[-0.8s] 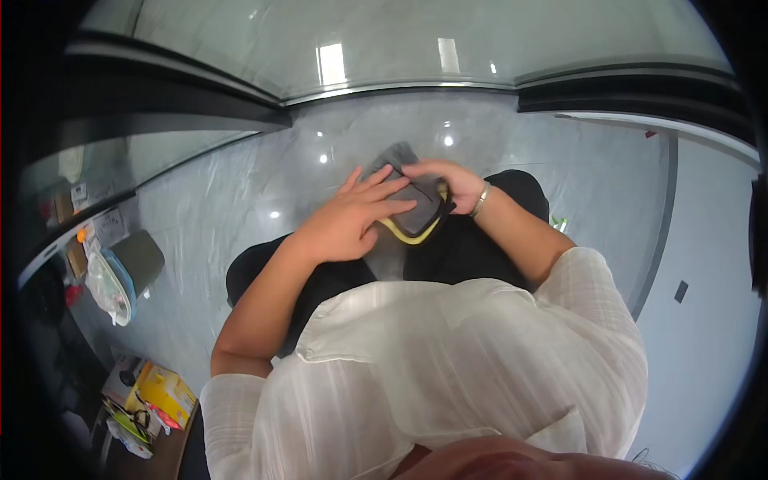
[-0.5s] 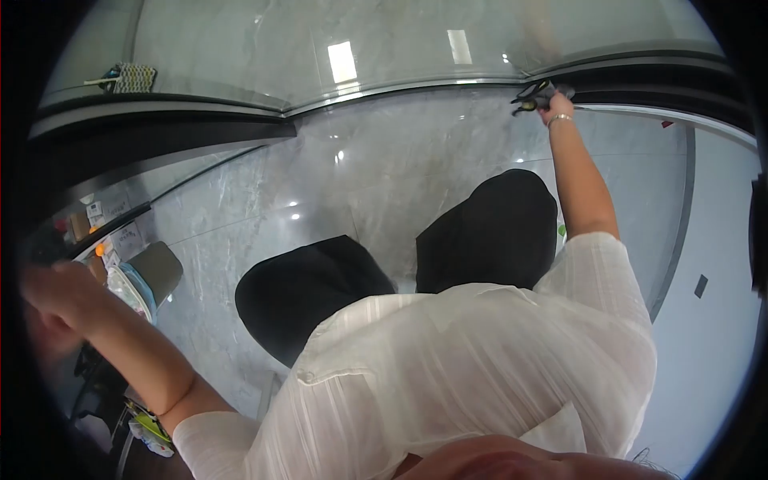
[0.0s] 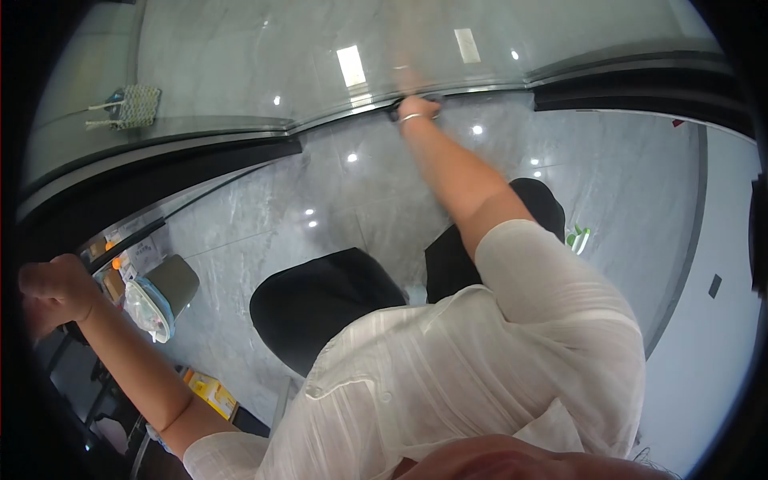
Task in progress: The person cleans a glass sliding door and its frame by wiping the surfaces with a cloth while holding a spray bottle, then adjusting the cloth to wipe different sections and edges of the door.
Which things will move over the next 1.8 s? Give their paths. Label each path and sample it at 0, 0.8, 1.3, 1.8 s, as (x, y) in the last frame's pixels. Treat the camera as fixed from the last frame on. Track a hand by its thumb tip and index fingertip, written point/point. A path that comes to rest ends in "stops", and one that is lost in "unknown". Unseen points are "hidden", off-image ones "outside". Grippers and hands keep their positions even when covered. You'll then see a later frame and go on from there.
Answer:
gray and yellow cleaning cloth: (408, 107) (652, 65) hidden hidden
right hand: (415, 99)/(428, 103) (681, 61)/(675, 54) unknown

